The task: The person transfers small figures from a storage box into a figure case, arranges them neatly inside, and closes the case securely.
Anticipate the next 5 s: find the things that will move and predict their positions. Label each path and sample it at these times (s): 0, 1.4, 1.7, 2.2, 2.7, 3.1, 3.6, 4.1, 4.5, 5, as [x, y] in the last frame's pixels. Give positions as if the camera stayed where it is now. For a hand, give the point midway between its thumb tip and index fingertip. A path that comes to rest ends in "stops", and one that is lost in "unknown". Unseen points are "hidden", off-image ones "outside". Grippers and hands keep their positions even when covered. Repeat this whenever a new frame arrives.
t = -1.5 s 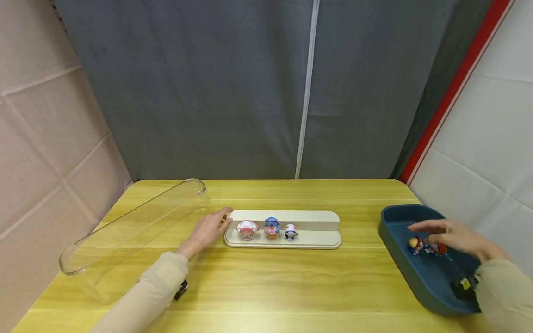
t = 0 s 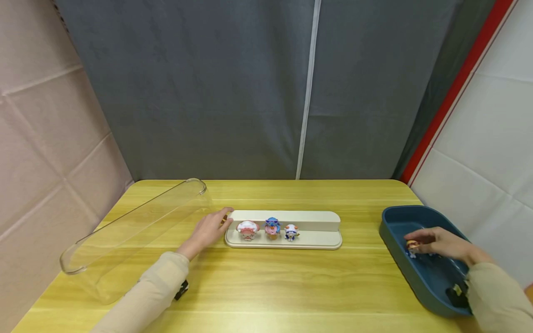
small figure with yellow-brown hat: [412, 247] [406, 233] [404, 227] [392, 220] [373, 223] [357, 231] [340, 235] [325, 235] [315, 235] [310, 234]
right hand: [413, 245] [408, 229] [405, 223] [391, 216] [372, 220] [356, 229] [338, 234] [324, 234] [314, 233] [309, 234]

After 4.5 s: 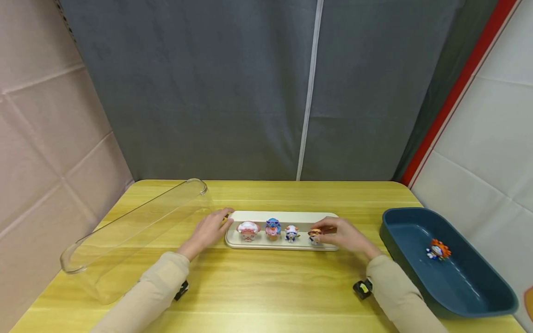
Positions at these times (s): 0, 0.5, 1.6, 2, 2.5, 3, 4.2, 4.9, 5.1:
right hand: [314, 235] [309, 235] [309, 233] [313, 231] [329, 227] [358, 223] [428, 214] [441, 232] [443, 237]

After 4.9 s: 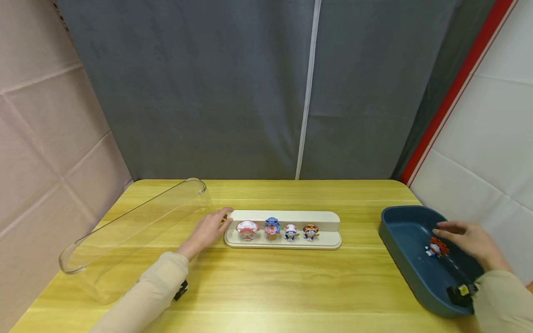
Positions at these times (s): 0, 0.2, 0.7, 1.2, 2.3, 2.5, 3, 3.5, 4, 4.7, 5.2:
small figure with orange mane hat: [437, 248] [437, 248] [436, 247] [434, 246] [412, 218] [405, 215] [387, 210] [361, 217] [341, 227] [331, 235] [330, 234]
right hand: [440, 230] [442, 235] [443, 247] [439, 248] [417, 217] [410, 214] [391, 208] [363, 214] [342, 226] [333, 233] [330, 233]

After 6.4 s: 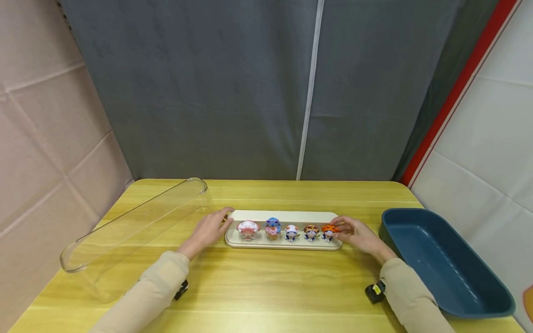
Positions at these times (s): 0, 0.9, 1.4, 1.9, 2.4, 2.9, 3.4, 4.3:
clear plastic case cover: [140, 238] [140, 238] [140, 238] [140, 238] [140, 238] [140, 237] [143, 235] [164, 196]
right hand: [333, 232] [342, 234] [341, 241] [340, 242] unknown

